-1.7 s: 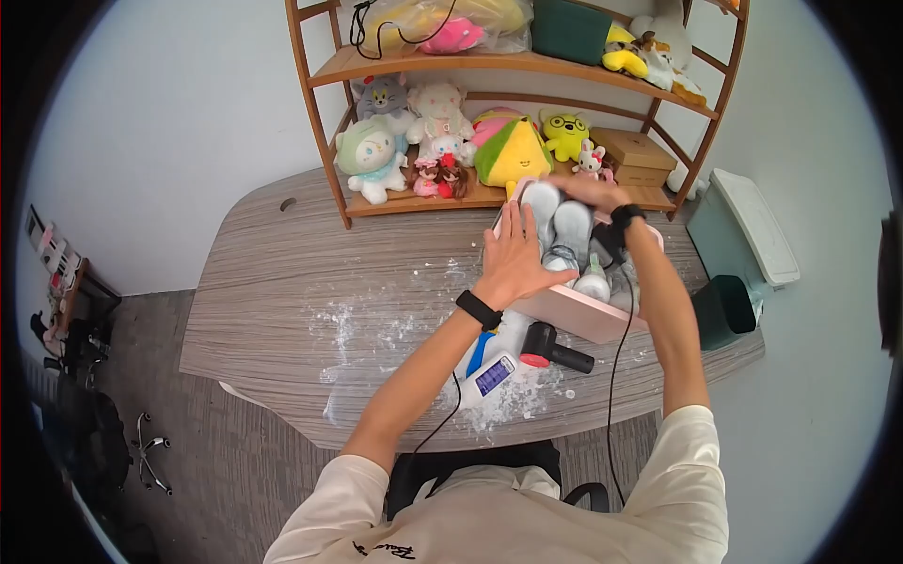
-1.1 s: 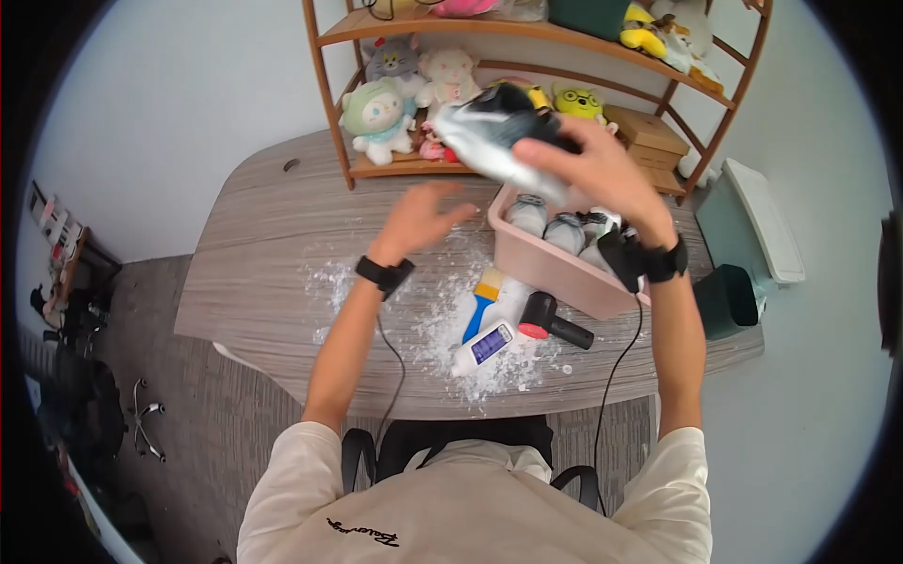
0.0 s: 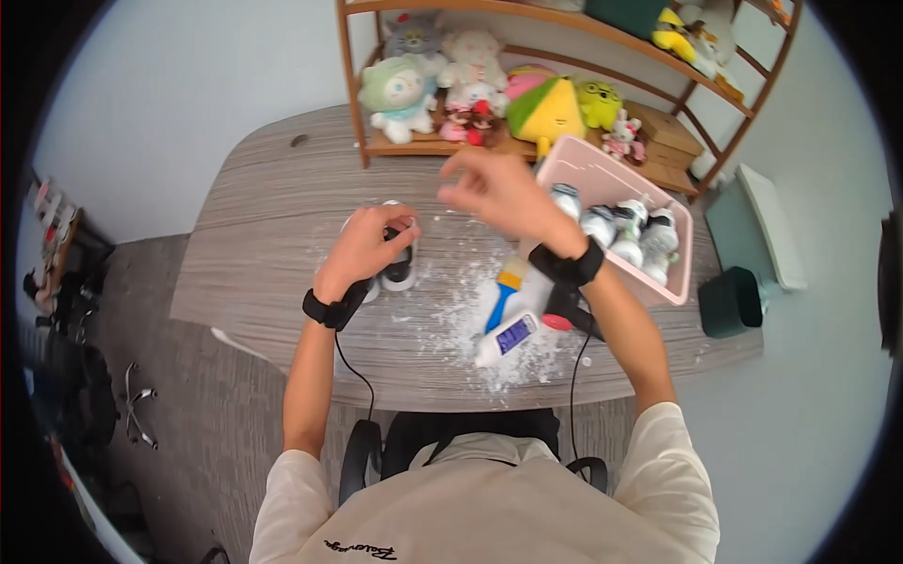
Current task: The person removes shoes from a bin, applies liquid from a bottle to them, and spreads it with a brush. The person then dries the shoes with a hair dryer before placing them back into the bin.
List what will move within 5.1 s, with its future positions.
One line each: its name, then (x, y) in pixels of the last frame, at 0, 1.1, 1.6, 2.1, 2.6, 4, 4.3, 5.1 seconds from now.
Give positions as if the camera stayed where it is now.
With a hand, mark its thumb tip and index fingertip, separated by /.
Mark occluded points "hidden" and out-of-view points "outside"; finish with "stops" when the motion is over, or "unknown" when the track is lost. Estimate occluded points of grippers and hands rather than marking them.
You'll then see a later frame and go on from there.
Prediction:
pair of black sneakers with white soles: (387, 262) (387, 262) (387, 262) (387, 262) (347, 254) (345, 246) stops
pair of white and denim sneakers: (581, 216) (591, 222) (605, 187) (602, 138) (434, 245) (426, 228) stops
pair of white and green mesh shoes: (643, 248) (643, 248) (643, 248) (643, 248) (643, 248) (646, 251) (635, 256) (622, 251)
left hand: (418, 232)/(416, 214) (599, 260)/(582, 154) (602, 253)/(567, 140) (494, 249)/(475, 222) (391, 267)/(391, 251) (613, 236)/(608, 218) (599, 233)/(586, 214) (590, 237)/(581, 220)
right hand: (444, 196)/(452, 180) (574, 191)/(567, 194) (614, 136)/(597, 151) (641, 119)/(622, 121) (427, 295)/(441, 251) (665, 223)/(669, 215) (647, 257)/(647, 242) (640, 240)/(634, 235)

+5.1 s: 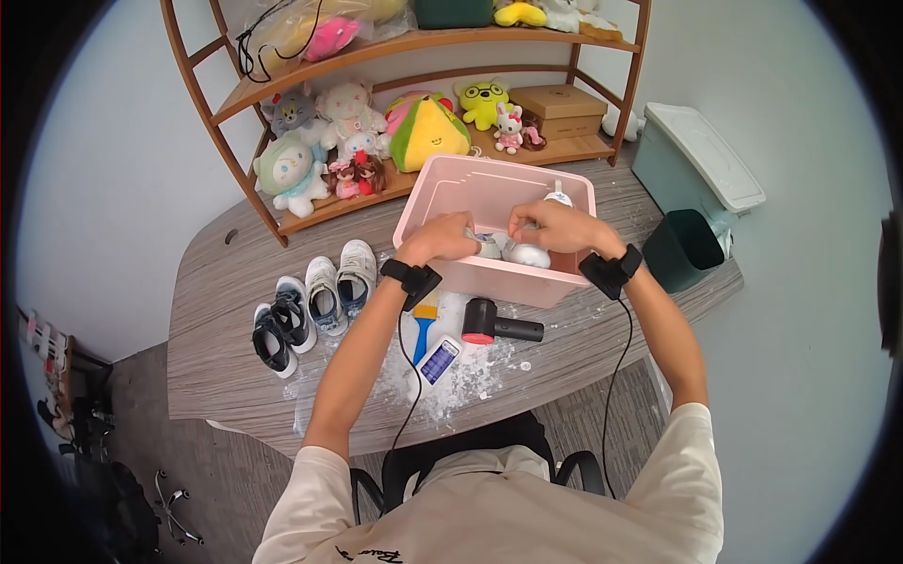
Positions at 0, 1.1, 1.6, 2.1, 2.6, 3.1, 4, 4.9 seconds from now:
pair of white and green mesh shoes: (509, 251) (503, 237) (322, 343) (315, 404) (308, 387) (295, 379) (280, 376) (280, 376)
left hand: (475, 248)/(467, 234) (487, 201)/(490, 183) (334, 346)/(330, 340) (297, 373)/(293, 345) (293, 352)/(293, 336) (341, 406)/(321, 376) (364, 315)/(345, 283) (426, 230)/(431, 224)
right hand: (519, 235)/(515, 231) (510, 218)/(513, 222) (383, 356)/(375, 327) (340, 431)/(334, 423) (322, 405)/(312, 404) (335, 385)/(320, 369) (504, 253)/(501, 240) (516, 275)/(498, 265)

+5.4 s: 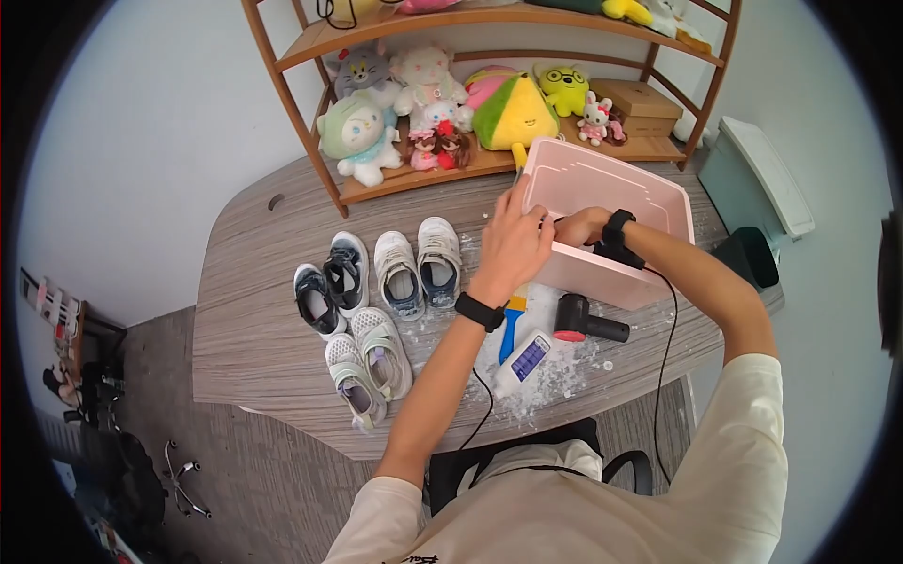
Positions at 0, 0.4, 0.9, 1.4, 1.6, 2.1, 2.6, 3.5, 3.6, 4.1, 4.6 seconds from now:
dark plaid sneaker with white toe: (567, 221) (563, 210) (536, 231) (431, 390) (425, 383) (413, 382) (402, 357) stops
dark plaid sneaker with white toe: hidden (591, 219) (574, 193) (470, 345) (473, 345) (454, 352) (446, 342) (450, 356) (451, 354) (483, 337) (486, 310)
white bottle with purple label: (525, 362) (525, 362) (525, 362) (525, 362) (525, 362) (525, 362) (525, 362) (519, 377) (525, 376) (525, 381) (531, 377)
left hand: (547, 222)/(543, 216) (546, 224)/(539, 210) (500, 306)/(484, 263) (441, 393)/(422, 361) (399, 393)/(401, 365) (440, 423)/(420, 387) (425, 402)/(412, 367) (474, 391)/(464, 378) (482, 386)/(470, 374) (495, 371)/(480, 362) (495, 337)/(477, 339)
right hand: (544, 254)/(537, 249) (567, 198)/(575, 207) (580, 262)/(583, 229) (456, 429)/(460, 395) (452, 424)/(456, 393) (462, 407)/(440, 409) (454, 391)/(430, 385) (544, 375)/(517, 368) (547, 378)/(519, 371) (548, 379)/(528, 367) (524, 331)/(508, 318)

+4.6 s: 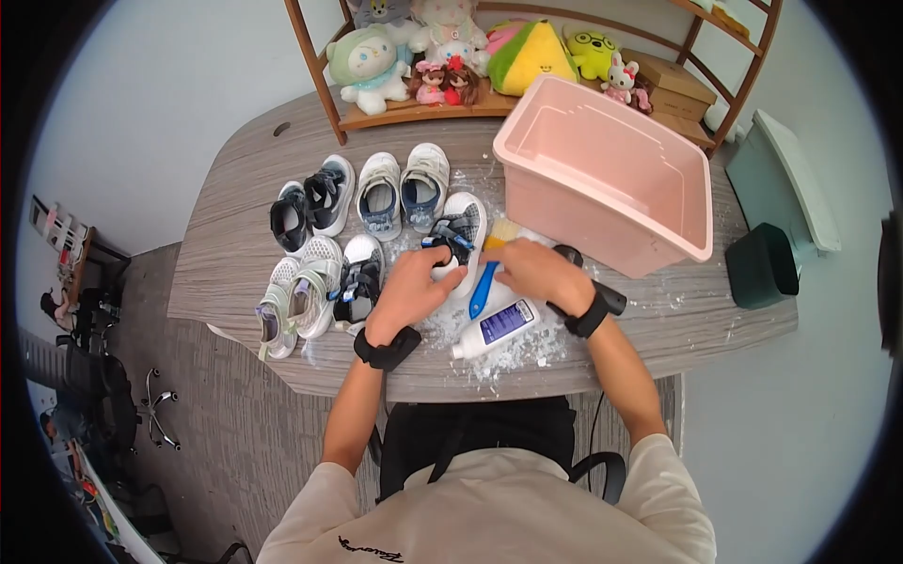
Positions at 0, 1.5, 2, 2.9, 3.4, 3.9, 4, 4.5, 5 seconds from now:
blue-handled paintbrush: (488, 268) (532, 197) (504, 254) (501, 250) (510, 244) (532, 207) (531, 201) (520, 242) (530, 201)
left hand: (463, 272)/(443, 272) (465, 268)/(443, 270) (448, 270)/(430, 273) (445, 277)/(434, 272) (453, 266)/(438, 275) (452, 264)/(435, 276) (453, 266)/(435, 278) (454, 265)/(436, 277) (461, 276)/(445, 277)
right hand: (502, 278)/(487, 260) (540, 199)/(537, 188) (508, 247)/(508, 244) (507, 240)/(503, 240) (516, 230)/(512, 228) (533, 203)/(528, 198) (533, 203)/(527, 194) (528, 215)/(519, 227) (535, 199)/(526, 198)

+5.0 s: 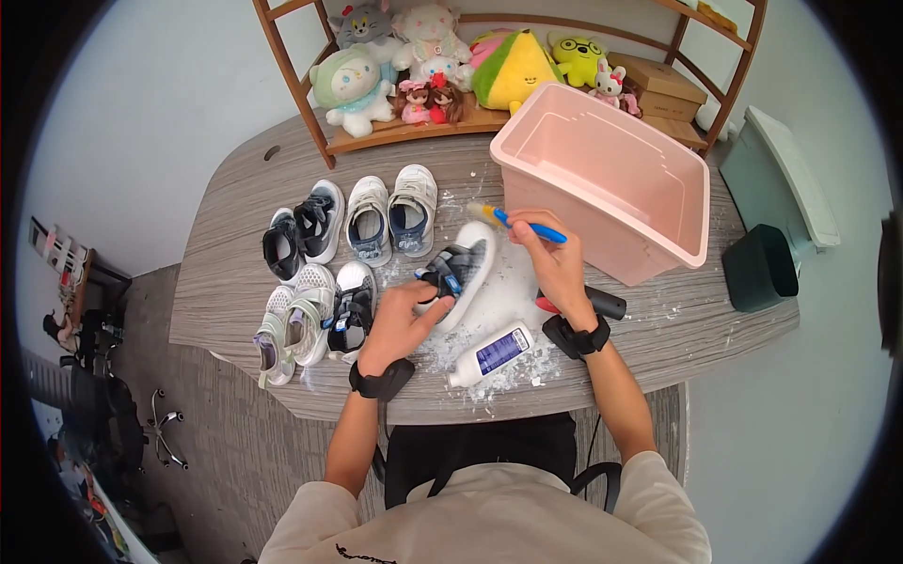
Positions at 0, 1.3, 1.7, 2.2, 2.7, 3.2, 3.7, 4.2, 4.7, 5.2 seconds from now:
dark plaid sneaker with white toe: (459, 271) (462, 279) (466, 280) (468, 285) (465, 287) (465, 282) (467, 278) (477, 291) (470, 291) (459, 289)
blue-handled paintbrush: (516, 223) (524, 257) (526, 241) (529, 239) (526, 251) (533, 240) (535, 239) (536, 250) stops
left hand: (450, 302)/(434, 303) (434, 305)/(440, 295) (434, 307)/(438, 297) (434, 310)/(436, 300) (433, 310)/(437, 299) (443, 314)/(442, 299) (454, 311)/(446, 293) (458, 301)/(448, 296) (445, 302)/(437, 302) (431, 296)/(419, 293)
right hand: (520, 223)/(511, 221) (523, 227)/(519, 238) (525, 226)/(519, 233) (527, 222)/(519, 233) (535, 215)/(523, 232) (538, 216)/(527, 229) (539, 217)/(530, 225) (538, 219)/(526, 235) stops

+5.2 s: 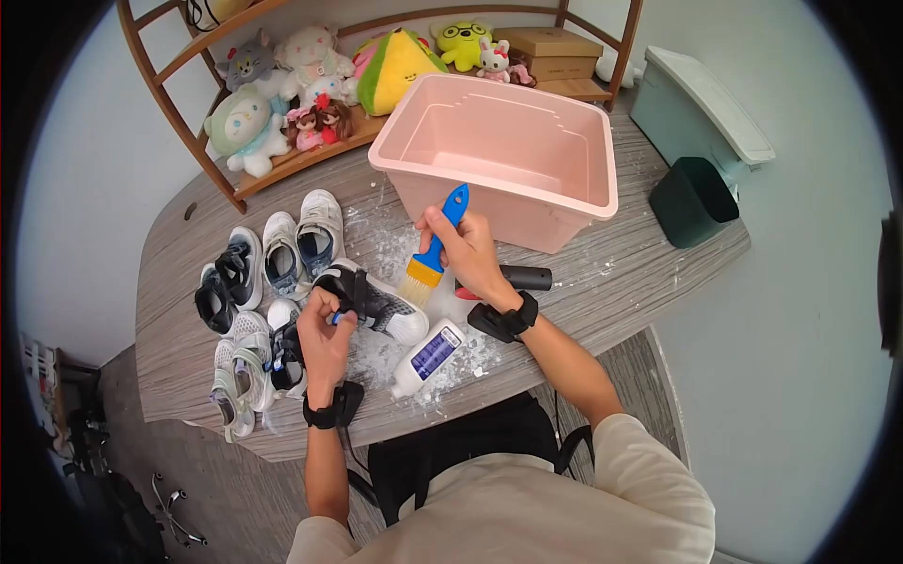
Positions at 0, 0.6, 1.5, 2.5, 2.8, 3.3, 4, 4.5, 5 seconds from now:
dark plaid sneaker with white toe: (372, 302) (347, 288) (346, 283) (320, 280) (302, 282) (288, 283) (340, 287) (340, 293) (337, 301)
blue-handled paintbrush: (435, 248) (422, 250) (391, 240) (388, 242) (394, 239) (400, 232) (385, 224) (386, 238) (391, 244)
left hand: (348, 315)/(335, 316) (355, 304)/(350, 299) (350, 305)/(346, 315) (326, 296)/(316, 331) (305, 294)/(305, 332) (264, 302)/(275, 309) (347, 321)/(345, 314) (345, 321)/(347, 304) (332, 321)/(341, 317)
right hand: (429, 213)/(420, 232) (428, 217)/(418, 232) (436, 209)/(400, 234) (425, 217)/(401, 236) (433, 211)/(409, 232) (428, 210)/(408, 223) (409, 224)/(391, 217) (416, 223)/(398, 229) (427, 209)/(408, 233)

